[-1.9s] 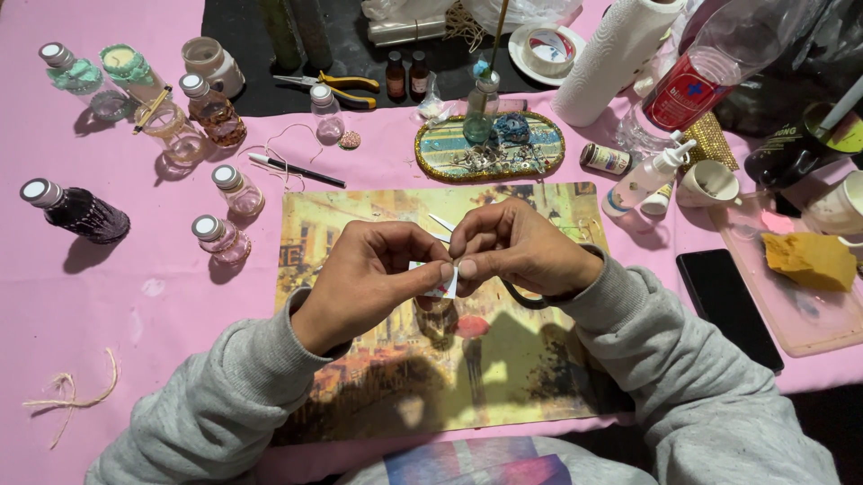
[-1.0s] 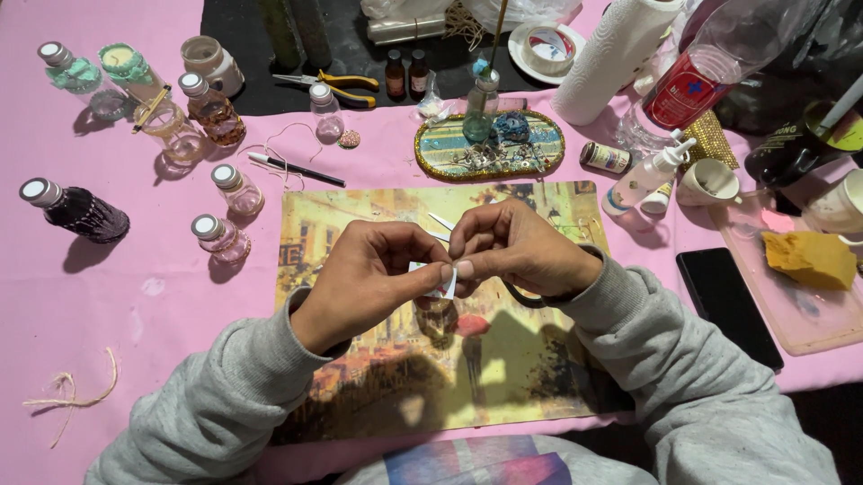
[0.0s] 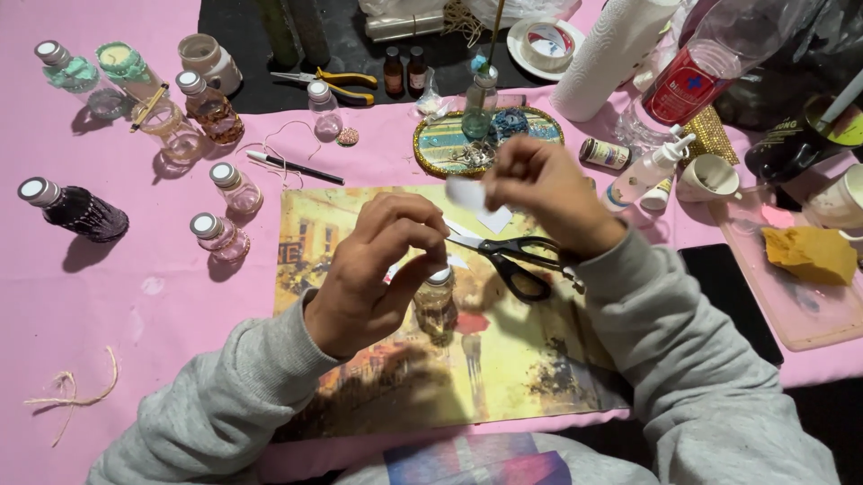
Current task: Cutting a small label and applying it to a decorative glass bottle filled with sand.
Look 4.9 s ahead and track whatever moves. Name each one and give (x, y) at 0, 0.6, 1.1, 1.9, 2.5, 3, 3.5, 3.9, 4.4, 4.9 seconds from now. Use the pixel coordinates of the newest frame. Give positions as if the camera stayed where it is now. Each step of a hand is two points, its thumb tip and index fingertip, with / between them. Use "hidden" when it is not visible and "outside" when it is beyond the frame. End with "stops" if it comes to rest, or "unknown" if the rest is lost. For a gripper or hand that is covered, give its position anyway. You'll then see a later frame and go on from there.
clear glass bottle with twine bands and silver cap: (434, 298) (434, 298) (434, 298) (440, 257) (420, 219) (442, 200) (448, 198) (447, 196) (446, 188) (442, 190)
square sticker with colorful logo: (440, 251) (441, 251) (465, 234) (514, 133) (490, 155) (465, 161) (481, 159) (495, 158) (513, 157) (509, 161)
white sticker backing paper: (467, 194) (495, 215) stops
left hand: (438, 262)/(435, 252) (432, 231)/(436, 232) (443, 234)/(424, 172) (434, 293)/(455, 234) (431, 267)/(431, 191) (420, 236)/(426, 210) (429, 235)/(432, 218) (424, 230)/(427, 218) (420, 227)/(430, 198) (438, 245)/(437, 195)
right hand: (493, 190)/(504, 174) (486, 193)/(476, 180) (485, 232)/(480, 228) (524, 175)/(532, 150) (449, 273)/(498, 169) (495, 225)/(467, 171) (501, 207)/(442, 194) (499, 223)/(460, 171) (467, 252)/(521, 168) (457, 263)/(515, 174)

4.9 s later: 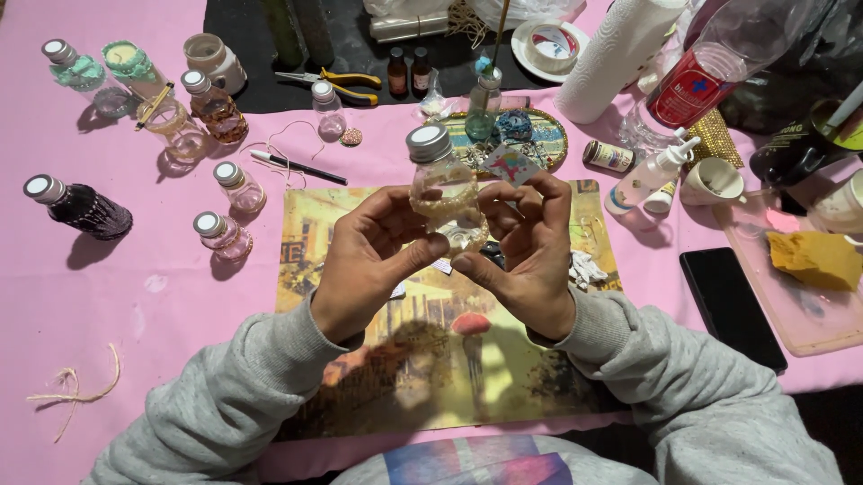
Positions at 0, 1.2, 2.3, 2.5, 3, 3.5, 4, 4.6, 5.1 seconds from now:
clear glass bottle with twine bands and silver cap: (446, 193) (467, 205) (464, 196) (463, 196) (458, 190) (444, 201) (444, 202) (455, 208) (454, 209)
square sticker with colorful logo: (514, 163) (538, 172) (536, 160) (536, 160) (531, 151) (509, 114) (495, 236) (469, 246) (470, 246)
left hand: (441, 247)/(440, 196) (452, 277)/(437, 198) (454, 274)/(426, 210) (452, 274)/(427, 210) (454, 269)/(426, 204) (430, 238)/(428, 202) (436, 243)/(444, 194) (449, 264)/(450, 200) (451, 264)/(448, 203)
right hand: (460, 266)/(520, 176) (469, 273)/(542, 180) (471, 262)/(538, 170) (473, 260)/(536, 169) (473, 257)/(539, 158) (474, 257)/(521, 126) (514, 229)/(513, 227) (487, 246)/(496, 249) (486, 244)/(495, 250)

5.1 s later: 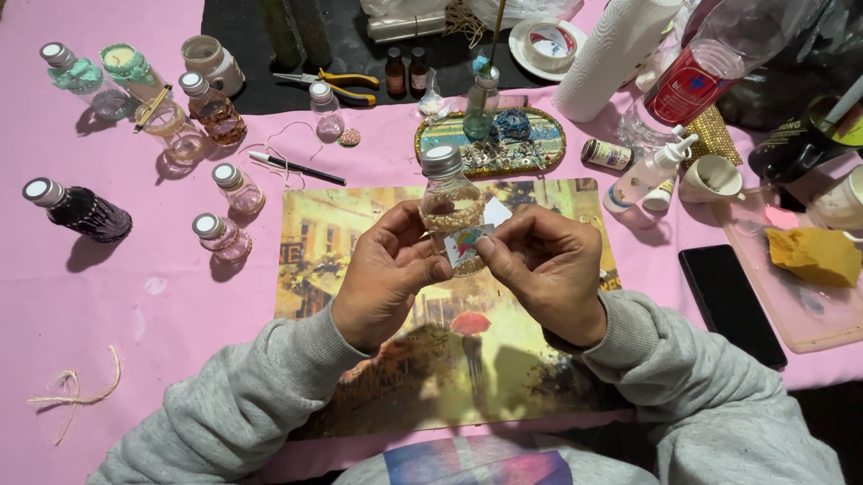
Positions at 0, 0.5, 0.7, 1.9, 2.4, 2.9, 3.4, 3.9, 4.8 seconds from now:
clear glass bottle with twine bands and silver cap: (452, 210) (452, 212) (453, 212) (450, 219) (456, 224) (454, 222) (469, 243) (460, 240) (462, 245)
square sticker with colorful logo: (468, 247) (466, 247) (466, 247) (464, 248) (463, 255) (459, 249) (470, 269) stops
left hand: (449, 265)/(446, 204) (450, 266)/(445, 209) (452, 266)/(446, 209) (449, 257)/(445, 216) (447, 262)/(451, 221) (445, 254)/(447, 229) (455, 274)/(458, 251) (451, 265)/(458, 240) (456, 273)/(457, 243)
right hand: (484, 245)/(494, 250) (476, 246)/(492, 253) (476, 245)/(493, 252) (481, 248)/(497, 259) (479, 257)/(495, 256) (471, 248)/(439, 217) (488, 286)/(473, 261) (489, 257)/(456, 240) (495, 257)/(449, 242)

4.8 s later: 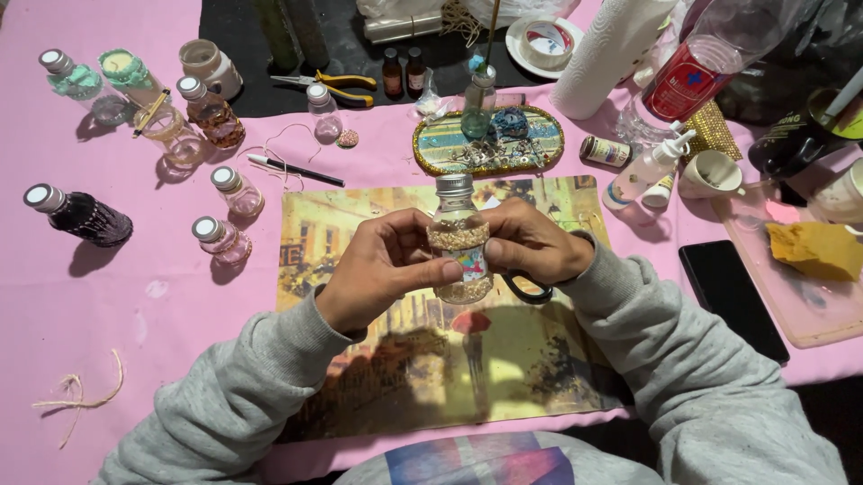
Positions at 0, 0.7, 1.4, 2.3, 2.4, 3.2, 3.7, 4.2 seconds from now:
clear glass bottle with twine bands and silver cap: (458, 241) (433, 214) (461, 237) (465, 231) (465, 230) (458, 238) (462, 229) (411, 212)
square sticker with colorful logo: (469, 264) (454, 238) (466, 257) (469, 253) (469, 253) hidden hidden hidden
left hand: (453, 270)/(454, 240) (438, 254)/(446, 199) (450, 257)/(465, 228) (461, 268)/(461, 229) (460, 268)/(461, 228) (446, 264)/(454, 194) (459, 272)/(457, 200) (414, 235)/(410, 183)
right hand: (492, 253)/(446, 238) (509, 182)/(493, 195) (474, 203)/(465, 172) (477, 200)/(477, 169) (478, 199)/(478, 171) (473, 209)/(452, 175) (466, 196)/(468, 170) (457, 264)/(461, 254)

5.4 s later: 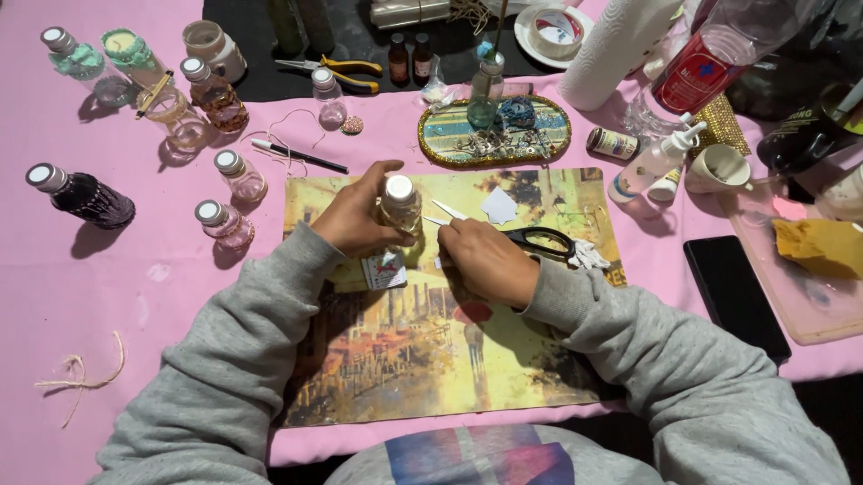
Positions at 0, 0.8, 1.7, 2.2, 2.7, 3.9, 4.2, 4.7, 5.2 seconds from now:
clear glass bottle with twine bands and silver cap: (399, 209) (403, 189) stops
small rectangular text label: (438, 261) (462, 255) (438, 213) (438, 212) (455, 226) (466, 234) stops
black-handled scissors: (508, 237) (508, 237) (490, 242) (515, 224) (489, 263) stops
left hand: (412, 244)/(401, 163) (453, 255)/(454, 233) (425, 217)/(429, 206) (430, 218)/(426, 208) (442, 232)/(438, 225) (457, 240)/(449, 237) stops
right hand: (451, 263)/(456, 250) (466, 245)/(462, 220) (527, 259)/(517, 241) (543, 260)/(526, 234) (497, 311)/(466, 277) (496, 319)/(470, 287) (492, 318)/(469, 287) stops

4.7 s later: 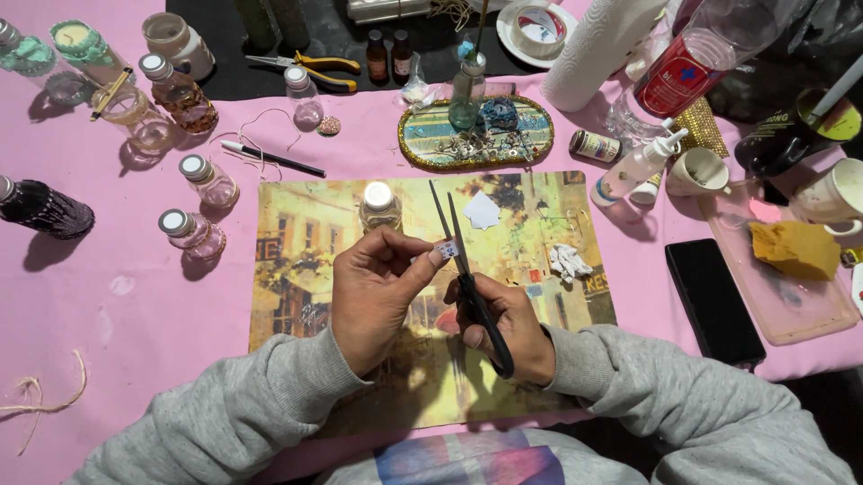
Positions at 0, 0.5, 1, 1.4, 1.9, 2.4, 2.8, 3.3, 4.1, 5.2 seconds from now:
small rectangular text label: (446, 251) (446, 251) (446, 250) (446, 251) (434, 255) (433, 238) (444, 241) (443, 242) (443, 249) (440, 250)
black-handled scissors: (468, 283) (468, 283) (467, 282) (467, 283) (487, 272) (475, 282) (468, 288) (468, 288) (464, 289) (461, 290)
left hand: (437, 257)/(428, 253) (436, 256)/(427, 253) (437, 257)/(430, 254) (437, 259)/(430, 253) (432, 253)/(419, 239) (429, 249)/(398, 242) (436, 258)/(437, 233) stops
right hand: (470, 335)/(453, 300) (468, 334)/(452, 300) (463, 329)/(454, 300) (461, 329)/(453, 299) (488, 314)/(462, 288) (477, 338)/(456, 300) (473, 344)/(453, 303) (477, 337)/(441, 297) (469, 334)/(442, 303) (462, 329)/(443, 306)

